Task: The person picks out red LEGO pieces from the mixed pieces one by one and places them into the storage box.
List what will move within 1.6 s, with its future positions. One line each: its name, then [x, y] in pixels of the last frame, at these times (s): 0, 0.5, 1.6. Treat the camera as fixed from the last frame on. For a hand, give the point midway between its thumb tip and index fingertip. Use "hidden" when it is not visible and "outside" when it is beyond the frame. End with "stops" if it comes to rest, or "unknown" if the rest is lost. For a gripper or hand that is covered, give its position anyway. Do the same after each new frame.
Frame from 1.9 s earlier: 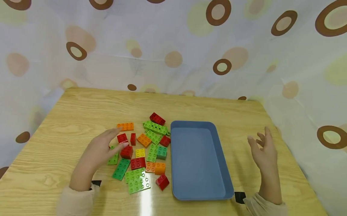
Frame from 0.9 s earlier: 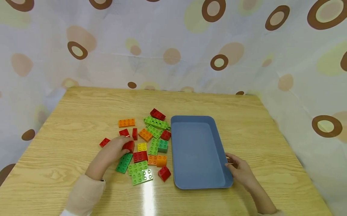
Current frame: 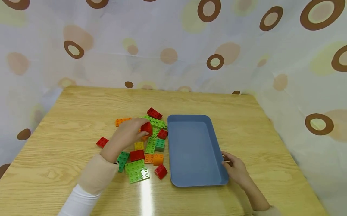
red square LEGO brick: [146, 129] [179, 123] [178, 130]
left hand: [154, 128] [185, 122] [176, 122]

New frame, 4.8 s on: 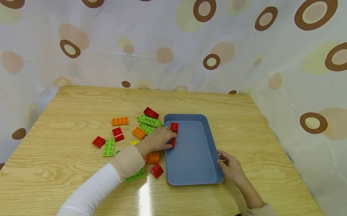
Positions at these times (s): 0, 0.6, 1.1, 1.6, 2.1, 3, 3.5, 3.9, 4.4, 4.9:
red curved LEGO brick: [118, 134] [118, 134] [118, 134] [118, 134] [118, 135] [130, 130] [175, 157] stops
left hand: [179, 141] [178, 140] [175, 137] [130, 131] [127, 134] [139, 130] [182, 156] [183, 158] [183, 158] [170, 122]

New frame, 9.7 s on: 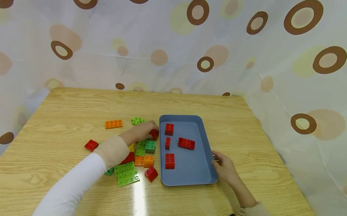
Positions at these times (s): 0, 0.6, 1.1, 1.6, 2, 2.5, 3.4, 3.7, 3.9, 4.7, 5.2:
red square LEGO brick: [154, 134] [158, 127] [180, 143] [189, 164] [187, 167] stops
wide red LEGO brick: [128, 158] [128, 158] [128, 158] [128, 158] [128, 158] [128, 158] [127, 157] [127, 156] [127, 155] [170, 163] [175, 175]
left hand: [161, 133] [165, 127] [185, 143] [193, 163] [192, 166] [165, 147] [135, 156] [135, 156] [135, 154] [175, 164] [181, 174]

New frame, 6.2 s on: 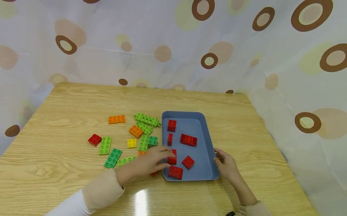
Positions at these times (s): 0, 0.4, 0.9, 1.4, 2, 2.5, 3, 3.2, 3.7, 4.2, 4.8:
small rounded red LEGO brick: [154, 170] [154, 170] [154, 170] [153, 167] [161, 152] [183, 135] [192, 128] [191, 128] [189, 130] stops
left hand: [176, 161] [161, 166] [161, 169] [162, 166] [169, 152] [189, 136] [198, 127] [196, 128] [194, 129] [192, 122] [148, 116]

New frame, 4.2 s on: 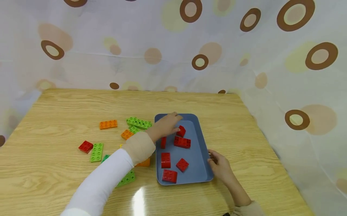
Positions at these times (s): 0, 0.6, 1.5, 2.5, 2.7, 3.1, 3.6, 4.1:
low red square LEGO piece: [86, 147] [86, 146] [86, 144] [107, 133] [135, 134] [183, 145] [198, 155] [194, 157]
left hand: [185, 123] [141, 119] [101, 139] [120, 132] [147, 133] [189, 146] [204, 155] [200, 156]

